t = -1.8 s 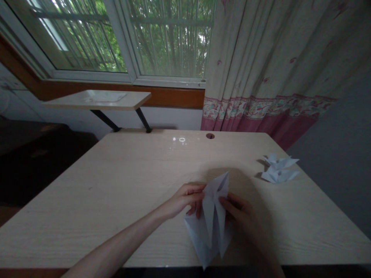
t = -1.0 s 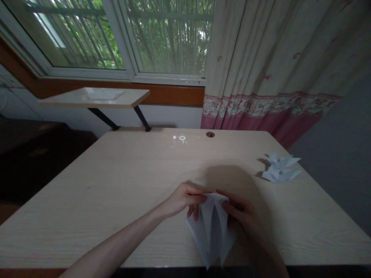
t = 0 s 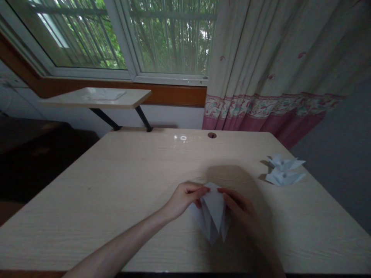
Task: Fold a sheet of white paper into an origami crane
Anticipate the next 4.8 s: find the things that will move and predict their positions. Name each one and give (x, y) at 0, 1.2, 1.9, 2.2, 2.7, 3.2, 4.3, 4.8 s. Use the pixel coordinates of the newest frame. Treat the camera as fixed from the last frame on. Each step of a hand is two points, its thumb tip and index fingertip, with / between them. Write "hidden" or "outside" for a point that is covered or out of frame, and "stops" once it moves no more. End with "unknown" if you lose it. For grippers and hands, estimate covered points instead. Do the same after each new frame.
left hand: (206, 191)/(210, 193) (207, 211)/(213, 193) (206, 218)/(212, 197) (206, 220)/(210, 202) (206, 207)/(208, 200) (203, 199)/(204, 197) (202, 195)/(200, 197) (207, 205)/(211, 206)
right hand: (224, 197)/(218, 193) (216, 224)/(215, 202) (224, 215)/(217, 206) (234, 216)/(214, 201) (227, 211)/(214, 200) (226, 202)/(215, 198) (226, 201)/(224, 187) (224, 217)/(211, 200)

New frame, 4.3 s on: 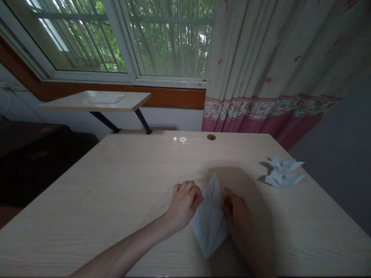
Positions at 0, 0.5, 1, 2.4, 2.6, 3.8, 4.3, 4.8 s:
partly folded white paper: (210, 218) (210, 219) (212, 218) (211, 201) stops
left hand: (202, 198)/(200, 199) (207, 208)/(211, 208) (206, 218)/(212, 205) (197, 206)/(212, 199) (200, 213)/(212, 202) (210, 209)/(211, 210) (211, 204)/(211, 204) (210, 202)/(208, 203)
right hand: (226, 203)/(224, 189) (224, 220)/(211, 203) (224, 224)/(210, 204) (226, 219)/(216, 208) (227, 219)/(218, 212) (224, 207)/(217, 210) (222, 200)/(219, 204) (221, 199)/(220, 204)

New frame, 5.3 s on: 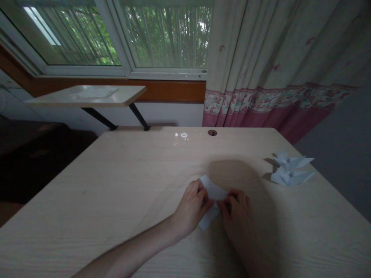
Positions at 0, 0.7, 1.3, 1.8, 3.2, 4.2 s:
partly folded white paper: (213, 200) (212, 200) (212, 201) (211, 201) (216, 199) (221, 198)
left hand: (211, 201)/(208, 203) (212, 202)/(205, 202) (207, 202)/(202, 197) (204, 202)/(201, 198) (205, 212)/(209, 199) (211, 213)/(215, 207)
right hand: (223, 199)/(221, 204) (225, 200)/(226, 204) (224, 202)/(229, 203) (232, 204)/(235, 203) (243, 227)/(219, 205) (225, 219)/(216, 214)

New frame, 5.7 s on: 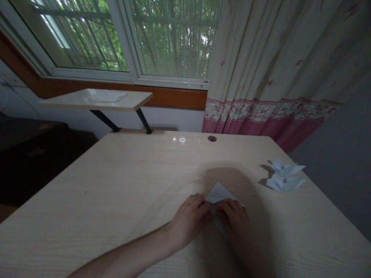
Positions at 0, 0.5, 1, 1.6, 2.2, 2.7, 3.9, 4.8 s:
left hand: (212, 217)/(210, 216) (210, 211)/(207, 212) (207, 208)/(205, 211) (209, 203)/(205, 206) (208, 208)/(203, 204) (206, 208)/(205, 197) (206, 223)/(215, 215) (207, 213)/(213, 208)
right hand: (222, 210)/(217, 215) (221, 209)/(220, 214) (221, 207)/(219, 211) (222, 206)/(218, 211) (223, 207)/(225, 208) (231, 207)/(233, 207) (231, 227)/(221, 212) (230, 224)/(214, 205)

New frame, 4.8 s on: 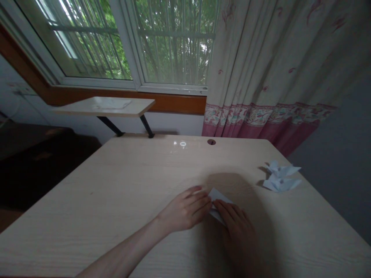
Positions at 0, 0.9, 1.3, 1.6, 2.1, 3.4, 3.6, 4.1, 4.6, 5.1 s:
partly folded white paper: (217, 206) (217, 219) (215, 217) (217, 216) (217, 219) (216, 221) (213, 219) (212, 218) (213, 221) (216, 218)
left hand: (206, 212)/(212, 208) (209, 237)/(216, 211) (206, 227)/(206, 215) (205, 225)/(208, 216) (201, 223)/(215, 206) (208, 204)/(212, 194) (206, 195)/(209, 196) (205, 193)/(207, 204) (205, 195)/(217, 194) (205, 197)/(214, 190)
right hand: (229, 223)/(213, 205) (224, 211)/(220, 199) (223, 211)/(220, 198) (229, 213)/(222, 198) (227, 242)/(218, 204) (234, 205)/(223, 197) (235, 205)/(223, 195) (227, 208)/(219, 197) (219, 205)/(216, 201) (224, 200)/(219, 200)

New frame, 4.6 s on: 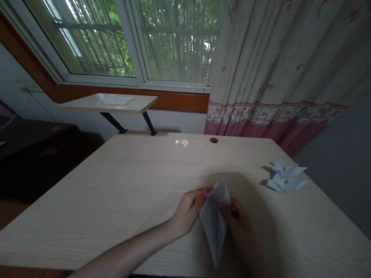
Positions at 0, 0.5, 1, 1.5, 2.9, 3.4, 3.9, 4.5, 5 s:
partly folded white paper: (215, 220) (218, 217) (213, 215) (213, 218) (214, 208) (214, 209) (214, 209) (215, 213) (215, 213)
left hand: (208, 193)/(220, 193) (207, 195)/(216, 188) (217, 205)/(214, 196) (212, 199)/(214, 195) (209, 207)/(217, 197) (209, 212)/(214, 199) (208, 214)/(214, 198) (210, 215)/(214, 202) (206, 206)/(213, 203)
right hand: (221, 203)/(218, 200) (226, 199)/(221, 198) (221, 201)/(218, 195) (221, 204)/(216, 199) (221, 218)/(215, 203) (219, 226)/(214, 206) (219, 242)/(216, 205) (224, 247)/(218, 206) (231, 213)/(217, 203)

